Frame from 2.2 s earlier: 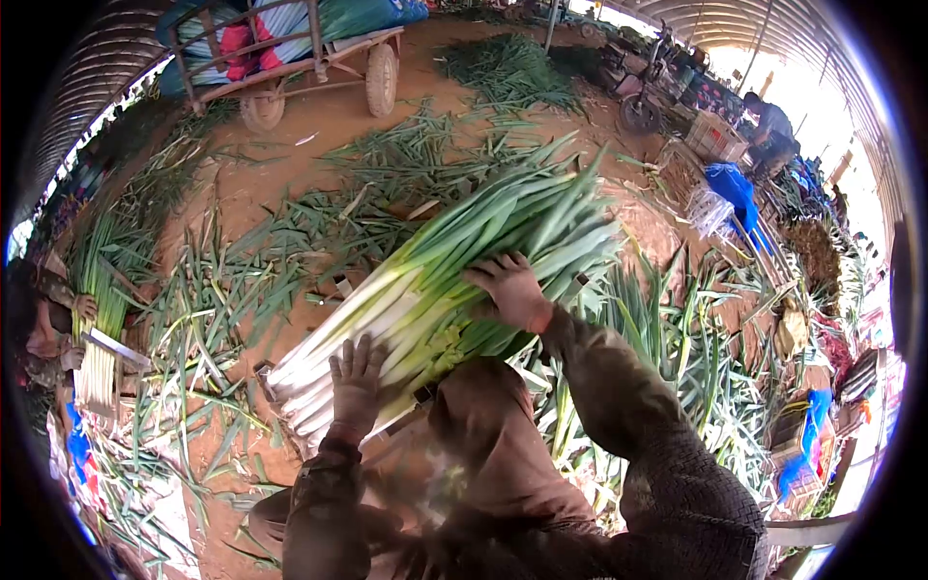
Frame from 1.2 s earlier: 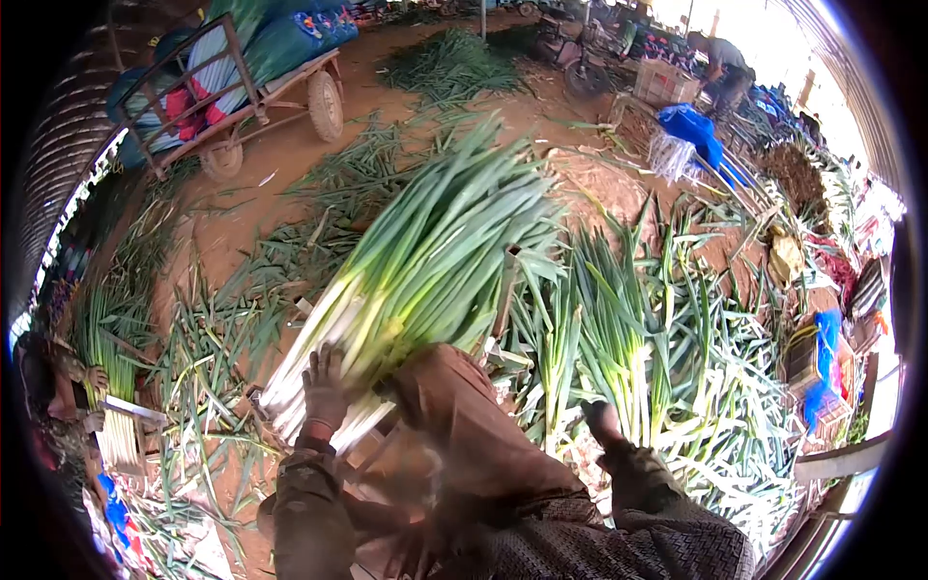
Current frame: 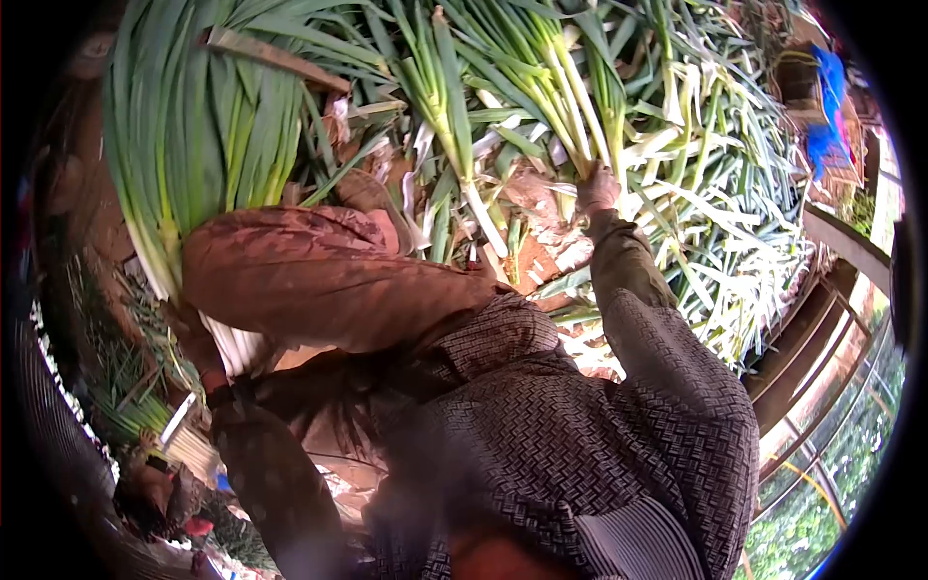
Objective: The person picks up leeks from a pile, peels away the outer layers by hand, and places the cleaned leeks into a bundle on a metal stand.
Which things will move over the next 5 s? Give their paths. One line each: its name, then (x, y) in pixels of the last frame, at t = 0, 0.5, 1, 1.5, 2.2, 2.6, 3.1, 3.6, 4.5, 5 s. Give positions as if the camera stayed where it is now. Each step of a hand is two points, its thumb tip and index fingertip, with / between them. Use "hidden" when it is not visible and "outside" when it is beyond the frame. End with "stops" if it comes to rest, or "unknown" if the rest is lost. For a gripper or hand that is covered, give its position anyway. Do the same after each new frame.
thick leek with green leaves: (568, 116) (506, 170) (426, 184) (425, 174) (407, 196) (397, 207) (396, 149) (406, 155) (401, 138) hidden
left hand: (184, 306)/(166, 300) (164, 319)/(134, 300) (479, 225)/(471, 213) (463, 236)/(450, 216) (402, 235)/(398, 219) (339, 292)/(331, 269) (326, 306)/(330, 294) (226, 387)/(238, 377) (392, 274)/(373, 242) (359, 285)/(346, 261)
right hand: (577, 179)/(593, 166) (529, 191)/(521, 189) (492, 164)/(476, 165) (481, 135)/(476, 139) (420, 83)/(408, 91) (372, 76)/(364, 91) (416, 48)/(411, 37) (405, 39)/(399, 32) (388, 75)/(384, 71) (376, 97)/(371, 94)

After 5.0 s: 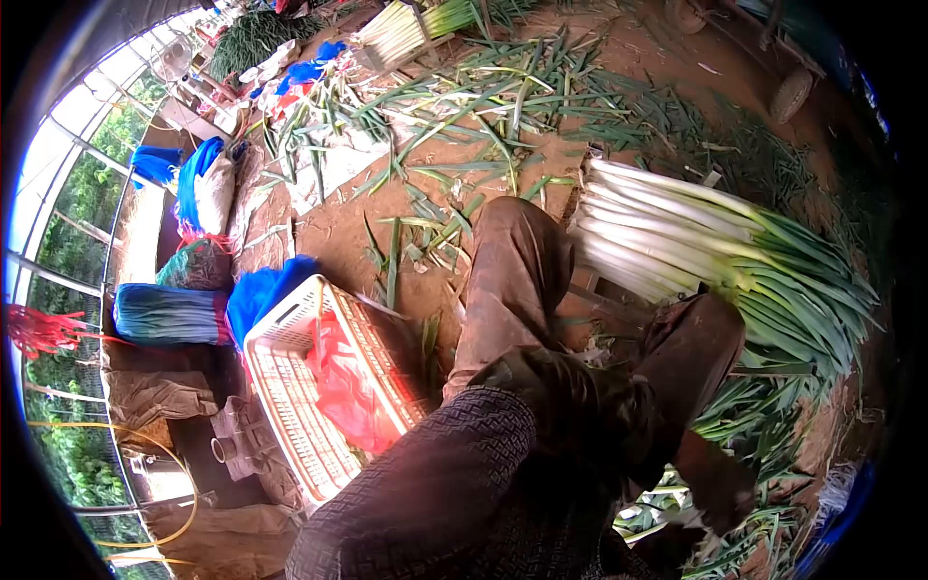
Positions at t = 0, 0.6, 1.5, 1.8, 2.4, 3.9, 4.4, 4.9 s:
thick leek with green leaves: hidden hidden (692, 484) (689, 485) (679, 477) (701, 484) (727, 507) (742, 496)
left hand: (706, 480)/(712, 468) (699, 349)/(705, 324) (659, 501)/(666, 493) (650, 502)/(659, 492) (663, 500)/(669, 488) (689, 502)/(705, 491) (716, 493)/(713, 491) (758, 485)/(760, 473)
right hand: (743, 459)/(739, 447) (744, 448)/(740, 437) (702, 482)/(689, 483) (688, 487)/(672, 490) (708, 461)/(701, 460) (710, 479)/(710, 470) (756, 505)/(752, 498) (740, 504)/(734, 492)

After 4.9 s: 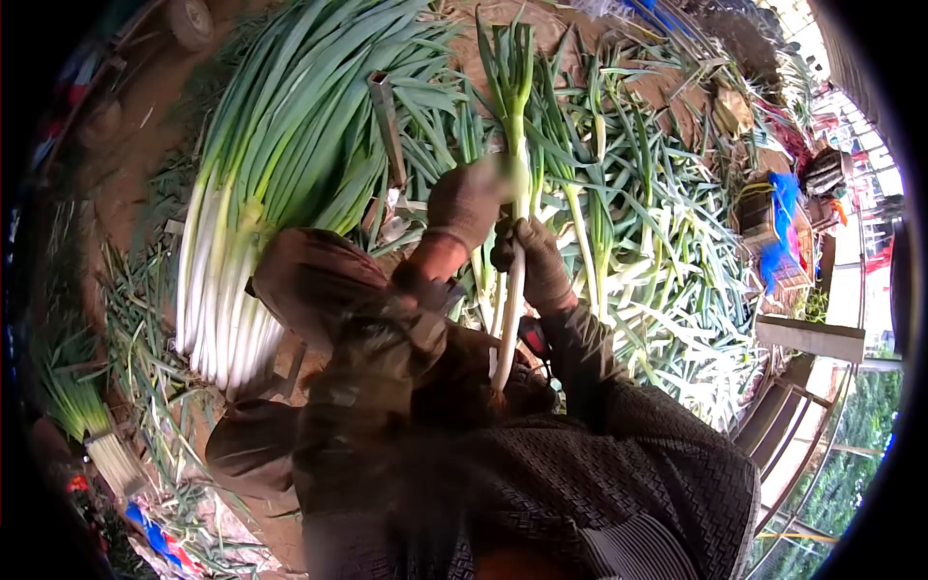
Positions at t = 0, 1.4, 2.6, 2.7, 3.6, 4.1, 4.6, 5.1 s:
thick leek with green leaves: (519, 210) (496, 219) (454, 217) (451, 226) (473, 240) (525, 210) (563, 191) (513, 159)
left hand: (509, 183)/(494, 173) (478, 224)/(478, 209) (473, 174)/(475, 172) (472, 175)/(475, 173) (497, 232)/(494, 209) (525, 216)/(527, 236) (407, 242)/(409, 218) (370, 338)/(352, 322)
right hand: (526, 222)/(508, 225) (496, 251)/(455, 238) (488, 202)/(460, 209) (499, 189)/(480, 194) (510, 215)/(514, 203) (568, 127)/(538, 116) (626, 115)/(623, 102) (632, 52)/(607, 32)

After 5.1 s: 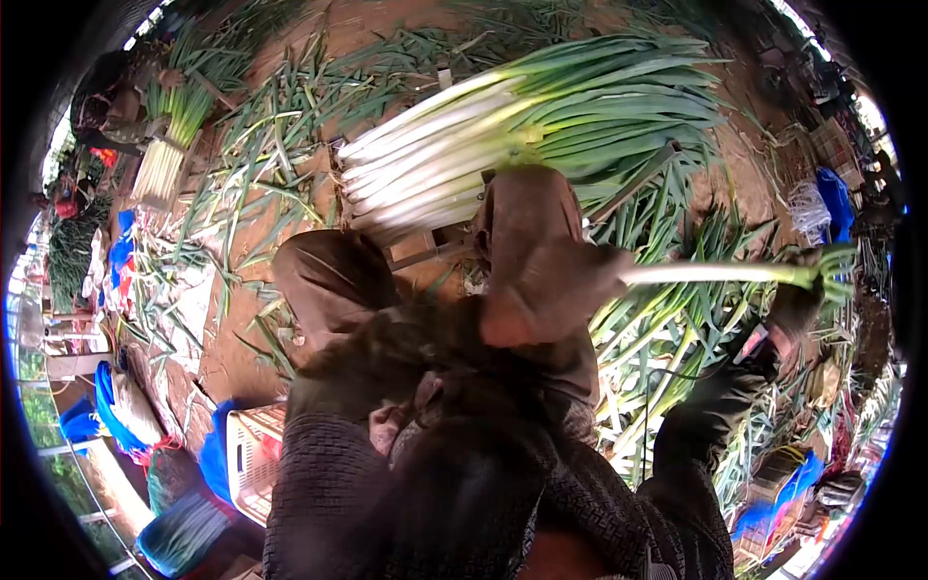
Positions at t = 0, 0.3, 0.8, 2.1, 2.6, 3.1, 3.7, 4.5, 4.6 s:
thick leek with green leaves: (725, 273) (578, 82) (469, 101) (495, 98) (495, 98) hidden hidden hidden hidden
pale yellowish leek: hidden hidden hidden hidden hidden (630, 246) (621, 332) (691, 274) (689, 269)
left hand: (615, 285)/(617, 265) (393, 151)/(396, 131) (365, 176)/(372, 164) (423, 137)/(417, 134) (421, 139)/(414, 134) (420, 139)/(411, 130) (418, 140)/(410, 131) (683, 224)/(678, 231) (690, 228)/(686, 239)
right hand: (816, 272)/(812, 249) (675, 89)/(682, 65) (521, 80)/(518, 63) (514, 119)/(514, 105) (651, 65)/(672, 61) (586, 113)/(593, 78) (618, 349)/(607, 351) (701, 294)/(682, 277) (697, 294)/(677, 277)

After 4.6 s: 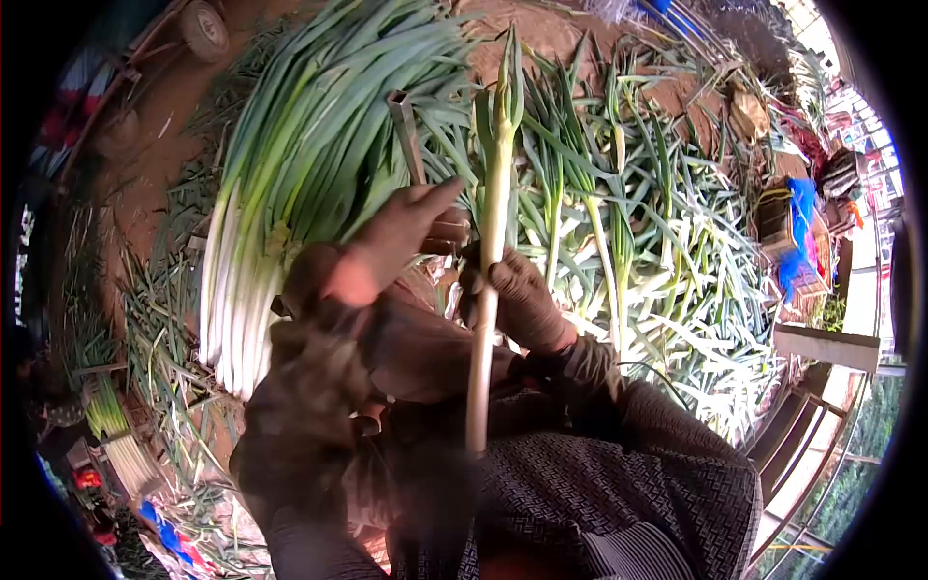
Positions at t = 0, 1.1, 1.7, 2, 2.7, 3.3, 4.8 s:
pale yellowish leek: (494, 217) (673, 187) (531, 220) (546, 219) (609, 200) (625, 185) (553, 192)
long green leek leaf: hidden (485, 183) (500, 74) (415, 96) hidden hidden hidden
left hand: (448, 193)/(461, 198) (455, 222)/(446, 211) (536, 176)/(515, 174) (518, 163)/(520, 176) (538, 289)/(526, 253) (534, 281)/(516, 261) (506, 240)/(524, 274)
right hand: (506, 265)/(477, 258) (743, 135)/(731, 130) (547, 190)/(529, 189) (578, 175)/(556, 186) (671, 160)/(646, 150) (688, 147)/(654, 131) (591, 124)/(582, 109)

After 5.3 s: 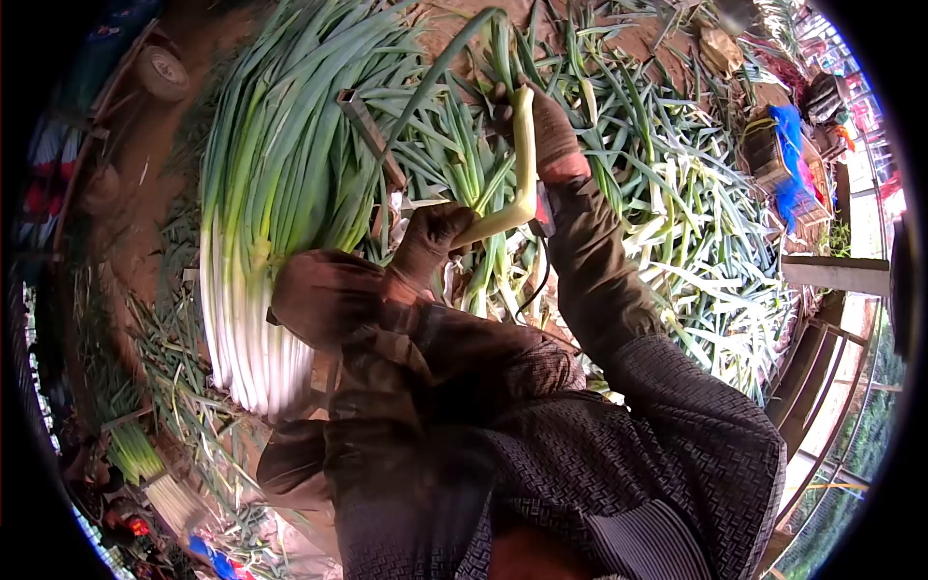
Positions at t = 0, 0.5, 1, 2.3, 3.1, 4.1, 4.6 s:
pale yellowish leek: (525, 181) (536, 205) (704, 286) hidden hidden hidden hidden
pair of slender leeks: (602, 215) (602, 215) (602, 215) (610, 234) (569, 210) (563, 197) (562, 200)
left hand: (467, 210)/(474, 232) (509, 204)/(501, 201) (730, 329)/(718, 303) (496, 256)/(490, 258) (549, 255)/(554, 262) (544, 288)/(530, 278) (539, 293)/(543, 291)
right hand: (522, 78)/(502, 82) (483, 216)/(470, 187) (721, 220)/(707, 206) (595, 266)/(599, 269) (570, 205)/(553, 208) (541, 179)/(533, 190) (551, 168)/(531, 180)

